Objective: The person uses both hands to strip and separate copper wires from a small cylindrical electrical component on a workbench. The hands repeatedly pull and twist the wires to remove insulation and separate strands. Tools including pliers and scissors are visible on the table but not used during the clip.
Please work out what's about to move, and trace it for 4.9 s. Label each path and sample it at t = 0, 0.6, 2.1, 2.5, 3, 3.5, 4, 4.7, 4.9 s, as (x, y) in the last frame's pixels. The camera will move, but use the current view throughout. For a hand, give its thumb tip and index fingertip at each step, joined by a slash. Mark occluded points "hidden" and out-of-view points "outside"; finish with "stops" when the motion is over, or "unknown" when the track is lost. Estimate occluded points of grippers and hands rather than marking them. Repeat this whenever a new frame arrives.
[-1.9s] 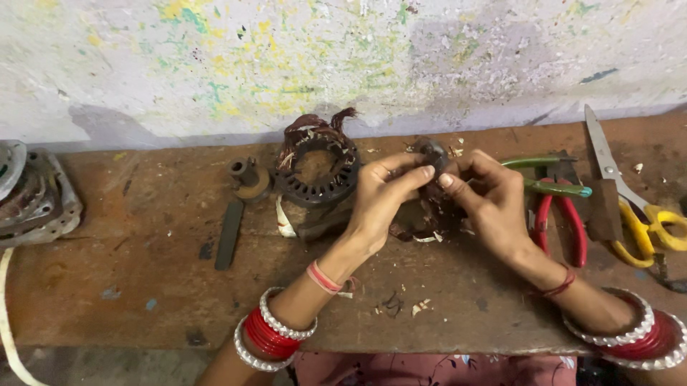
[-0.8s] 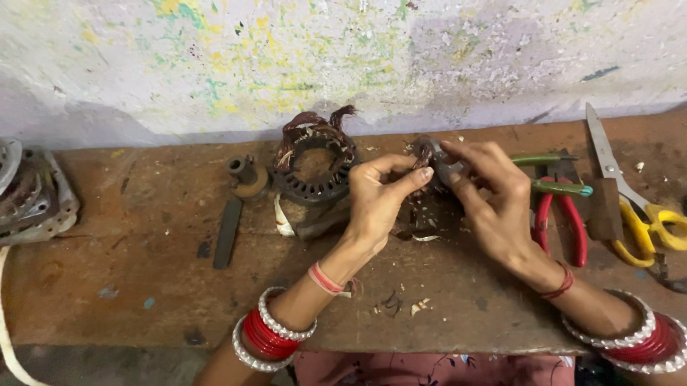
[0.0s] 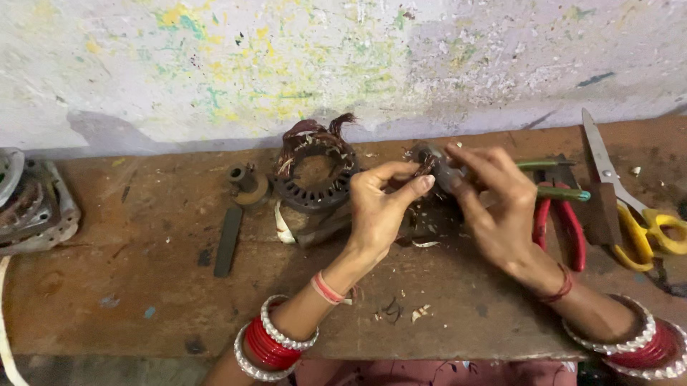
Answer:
right hand: (457, 171)/(452, 143) (455, 175)/(456, 157) (451, 177)/(449, 157) (456, 172)/(456, 156) (452, 170)/(451, 168) (450, 176)/(456, 177) (471, 180)/(465, 165) (463, 182)/(457, 158) (462, 180)/(449, 167)

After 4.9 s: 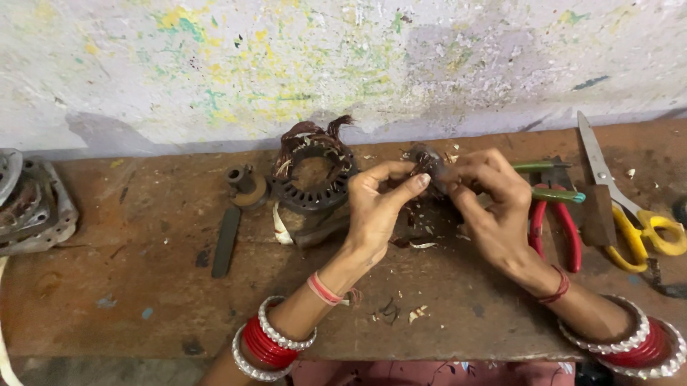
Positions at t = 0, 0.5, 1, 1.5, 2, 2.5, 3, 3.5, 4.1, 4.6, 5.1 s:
left hand: (424, 182)/(423, 170) (436, 190)/(433, 174) (426, 178)/(429, 173) (427, 179)/(432, 173) (424, 183)/(427, 173) (422, 179)/(424, 171) (426, 183)/(428, 173) (424, 185)/(426, 173) (429, 185)/(431, 174) (415, 173)/(419, 168) (431, 186)/(433, 175)
right hand: (459, 183)/(446, 170) (446, 178)/(447, 183) (439, 190)/(444, 184) (447, 179)/(452, 177) (455, 175)/(446, 158) (454, 178)/(443, 166) (457, 175)/(448, 159) (461, 174)/(454, 174) (446, 179)/(447, 179) (445, 189)/(447, 189) (463, 176)/(459, 163)

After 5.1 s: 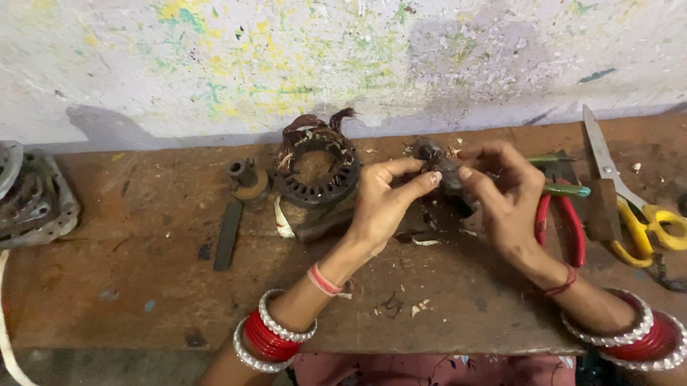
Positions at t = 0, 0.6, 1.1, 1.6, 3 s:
right hand: (468, 170)/(464, 157) (463, 171)/(453, 156) (456, 173)/(452, 170) (454, 178)/(451, 145) (449, 171)/(449, 154)

